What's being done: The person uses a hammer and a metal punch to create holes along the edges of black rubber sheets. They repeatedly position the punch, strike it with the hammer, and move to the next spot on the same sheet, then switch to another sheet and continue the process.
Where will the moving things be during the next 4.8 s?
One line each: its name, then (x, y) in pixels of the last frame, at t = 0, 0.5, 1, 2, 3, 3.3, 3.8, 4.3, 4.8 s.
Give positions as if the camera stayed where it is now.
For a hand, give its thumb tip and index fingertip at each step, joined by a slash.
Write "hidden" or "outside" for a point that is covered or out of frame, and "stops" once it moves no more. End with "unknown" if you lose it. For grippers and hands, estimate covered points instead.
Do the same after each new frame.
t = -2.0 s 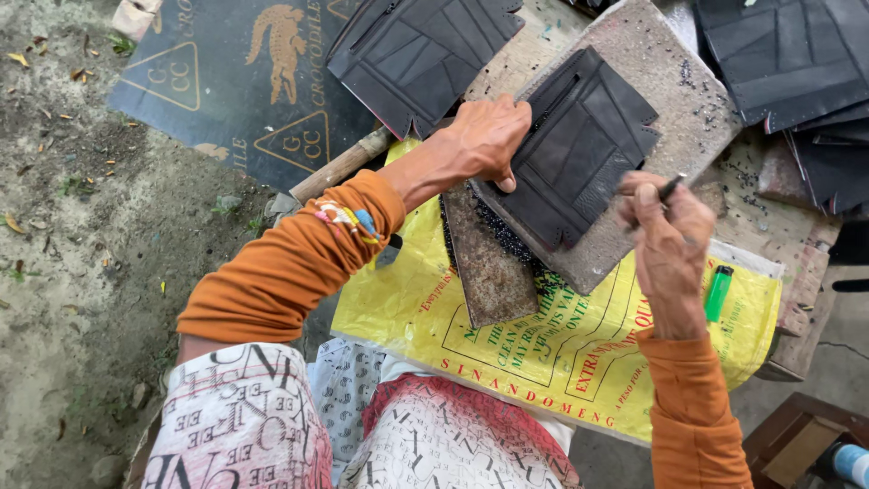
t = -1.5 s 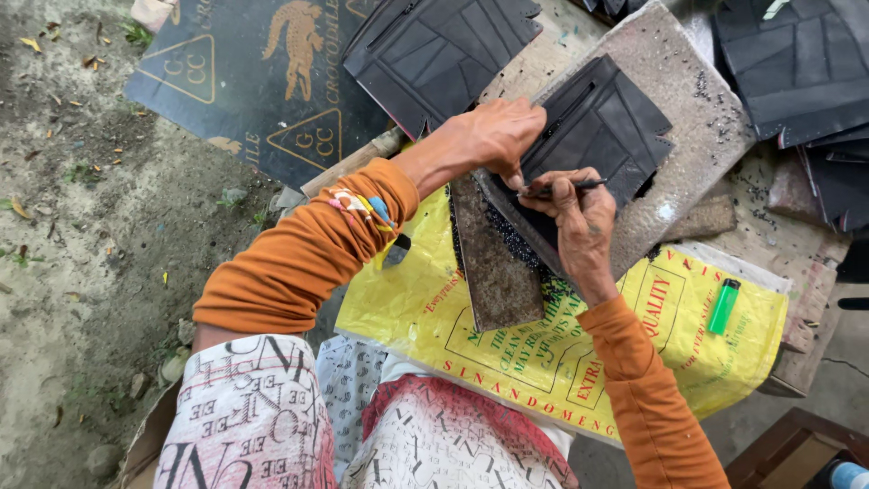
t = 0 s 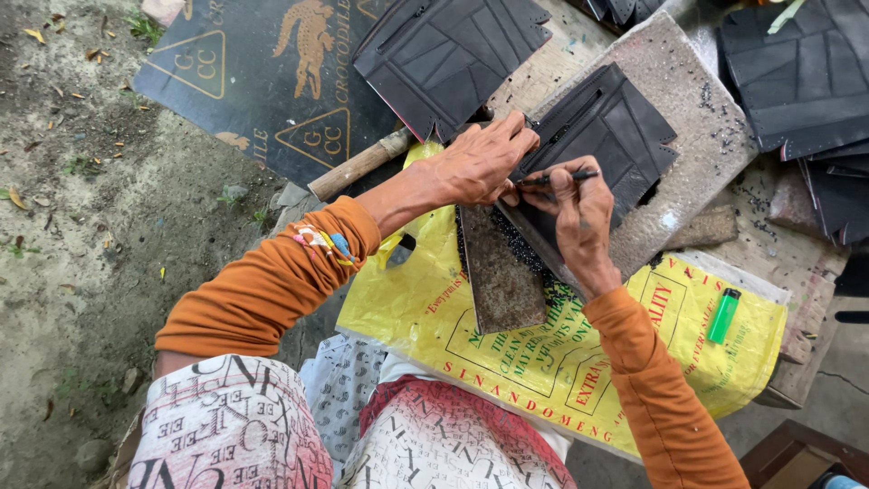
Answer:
ball-peen hammer: (383, 151) (377, 145) (386, 139) (467, 145) (490, 82) (472, 150) (458, 152) (460, 146) (479, 151)
metal punch: (557, 178) (530, 164) (529, 161) (524, 160) (516, 158) (527, 157) (535, 161) (533, 162) (524, 161)
left hand: (508, 192)/(530, 145) (410, 167)/(386, 137) (386, 166)/(362, 154) (471, 169)/(457, 148) (500, 118)/(477, 110) (484, 176)/(454, 168) (476, 170)/(442, 163) (476, 161)/(446, 152) (496, 167)/(466, 157)
right hand: (558, 167)/(553, 174) (527, 157)/(526, 167) (524, 156)/(522, 166) (508, 153)/(516, 162) (503, 157)/(517, 166) (506, 160)/(512, 160) (524, 158)/(524, 153) (523, 158)/(526, 165) (507, 161)/(520, 167)

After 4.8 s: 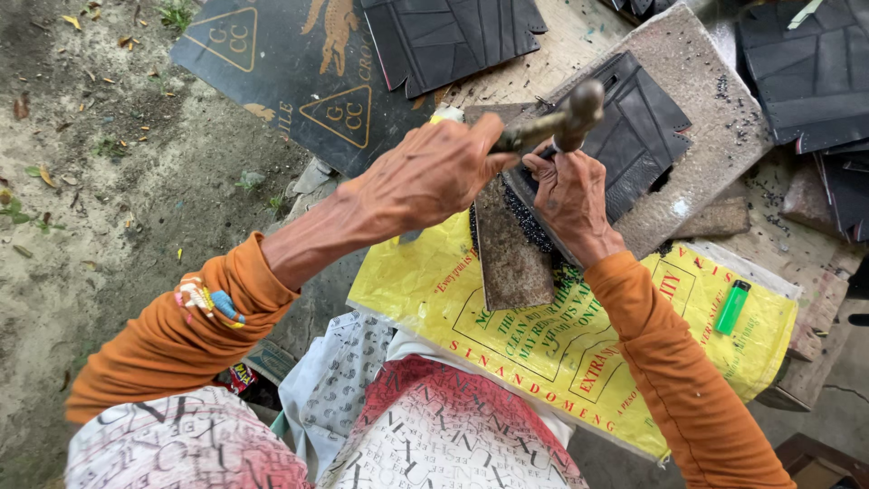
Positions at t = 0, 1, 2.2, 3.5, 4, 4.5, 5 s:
ball-peen hammer: (497, 141) (444, 177) (457, 143) (489, 148) (559, 54) (500, 144) (523, 130)
metal punch: (543, 155) (581, 167) (563, 167) (570, 170) (558, 171) (572, 177) (567, 179)
left hand: (514, 159)/(484, 147) (469, 183)/(457, 172) (481, 157)/(444, 147) (511, 169)/(477, 153) (580, 109)/(563, 78) (530, 163)/(487, 153) (539, 153)/(508, 142)
right hand: (526, 153)/(539, 161) (585, 158)/(574, 168) (554, 163)/(557, 172) (566, 166)/(570, 171) (544, 167)/(552, 177) (565, 168)/(567, 178) (554, 171)/(558, 180)

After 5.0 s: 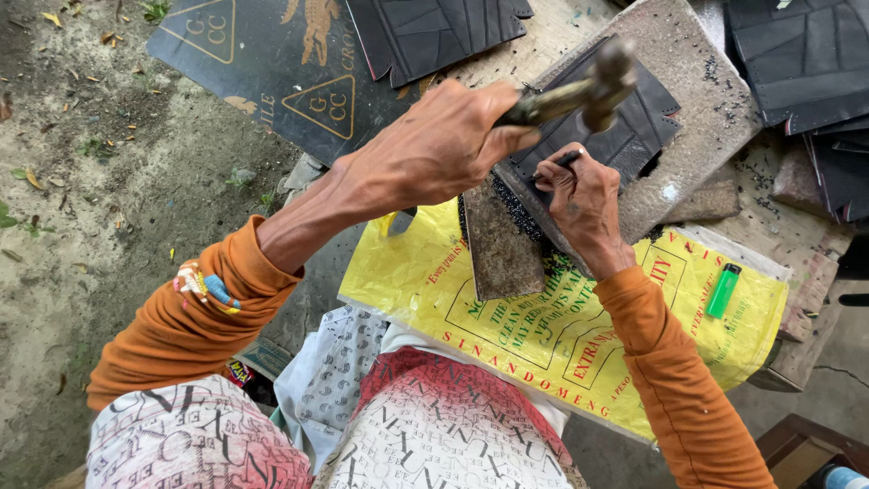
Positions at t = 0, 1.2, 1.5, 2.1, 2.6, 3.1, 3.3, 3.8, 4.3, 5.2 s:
ball-peen hammer: (513, 114) (360, 128) (360, 128) (360, 128) (360, 128) (360, 128) (360, 128) (360, 128) (358, 128) (497, 137)
metal punch: (559, 164) (621, 162) (638, 191) (626, 196) (639, 198) (602, 195) (596, 194) (583, 191) (579, 190) (576, 191)
left hand: (530, 137)/(498, 127) (519, 154)/(535, 107) (514, 156)/(532, 104) (521, 174)/(528, 105) (537, 194)/(526, 99) (535, 194)/(525, 102) (535, 194)/(523, 102) (538, 194)/(525, 98) (423, 135)/(405, 88) (513, 162)/(489, 156)
right hand: (546, 157)/(551, 166) (616, 151)/(611, 147) (615, 185)/(624, 172) (581, 190)/(612, 190) (619, 183)/(626, 190) (595, 189)/(598, 187) (591, 189)/(591, 189) (577, 184)/(577, 191) (571, 183)/(572, 194) (562, 187)/(569, 194)

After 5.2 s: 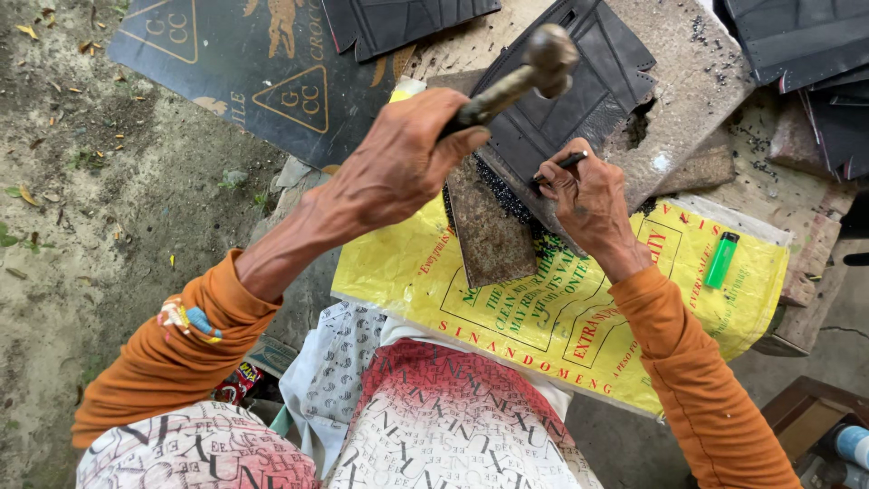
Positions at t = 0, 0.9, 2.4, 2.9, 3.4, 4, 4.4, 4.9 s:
ball-peen hammer: (464, 117) (548, 99) (437, 157) (497, 132) (478, 129) (411, 129) (412, 123) (412, 118)
metal punch: (561, 166) (551, 168) (554, 158) (546, 158) (546, 159) (464, 298) (552, 125) (537, 126)
left hand: (485, 142)/(460, 138) (570, 130)/(541, 124) (470, 167)/(447, 155) (523, 149)/(486, 142) (488, 152)/(459, 150) (444, 132)/(424, 121) (442, 125)/(421, 117) (442, 126)/(424, 111)
right hand: (545, 163)/(554, 170) (538, 163)/(550, 171) (540, 153)/(546, 163) (529, 155)/(541, 164) (531, 159)/(541, 163) (462, 272)/(460, 280) (543, 117)/(542, 126) (524, 122)/(528, 132)

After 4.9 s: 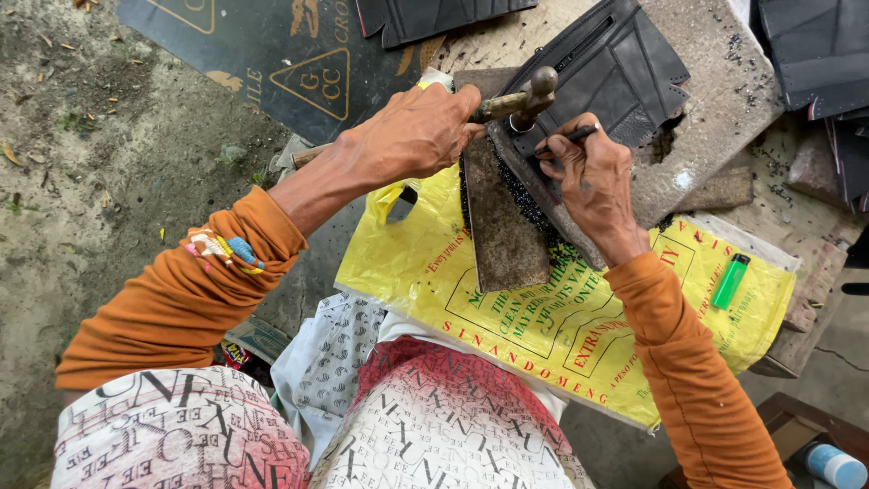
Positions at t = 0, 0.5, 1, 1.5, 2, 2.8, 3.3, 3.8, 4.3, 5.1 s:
ball-peen hammer: (441, 120) (477, 76) (501, 109) (477, 110) (475, 111) (471, 112) (444, 126) (446, 128) (494, 121) (483, 119)
metal punch: (566, 140) (557, 140) (556, 141) (568, 140) (566, 142) (563, 150) (576, 148) (570, 162) stops
left hand: (470, 130)/(454, 113) (509, 95)/(481, 83) (521, 135)/(482, 124) (501, 130)/(466, 115) (501, 131)/(460, 118) (493, 133)/(465, 126) (484, 139)/(449, 134) (486, 139)/(451, 132) (533, 146)/(501, 114) (520, 140)/(490, 117)
right hand: (554, 134)/(556, 145) (542, 131)/(552, 141) (546, 134)/(553, 142) (558, 140)/(566, 141) (556, 139)/(560, 148) (550, 147)/(554, 157) (567, 149)/(569, 158) (559, 153)/(561, 168) stops

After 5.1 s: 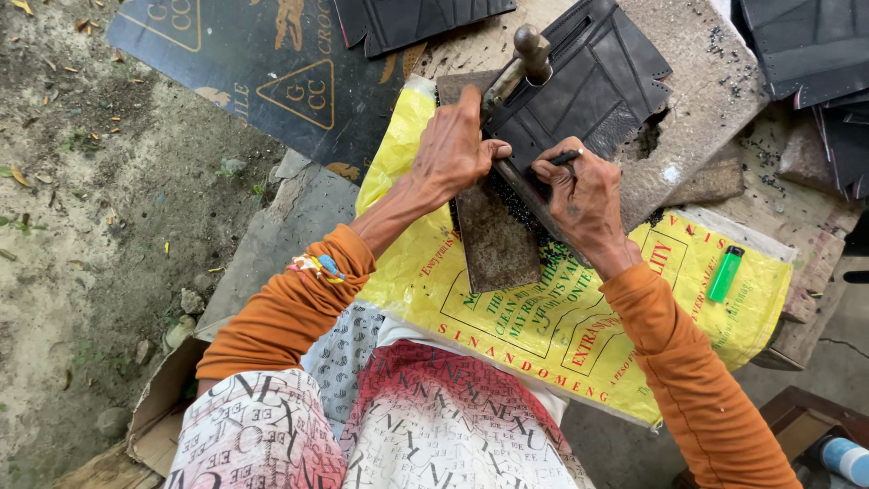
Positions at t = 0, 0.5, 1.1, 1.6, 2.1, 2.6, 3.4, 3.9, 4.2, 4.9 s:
ball-peen hammer: (470, 122) (468, 108) (459, 111) (497, 128) (509, 134) (433, 132) (441, 132) (519, 136) (587, 44) (346, 123)
metal punch: (557, 160) (567, 150) (564, 152) (553, 153) (552, 157) (577, 153) (569, 162) (561, 160) (558, 159) (533, 213)
left hand: (508, 141)/(477, 120) (506, 122)/(463, 122) (488, 122)/(447, 124) (531, 141)/(496, 129) (529, 147)/(486, 145) (468, 140)/(434, 138) (484, 140)/(449, 135) (557, 148)/(515, 138) (608, 83)/(595, 65) (379, 127)/(360, 108)
right hand: (545, 154)/(551, 165) (556, 144)/(552, 155) (547, 151)/(546, 156) (541, 146)/(544, 160) (541, 151)/(542, 158) (565, 149)/(566, 159) (553, 159)/(551, 168) (550, 155)/(552, 164) (545, 154)/(551, 164) (530, 212)/(516, 227)

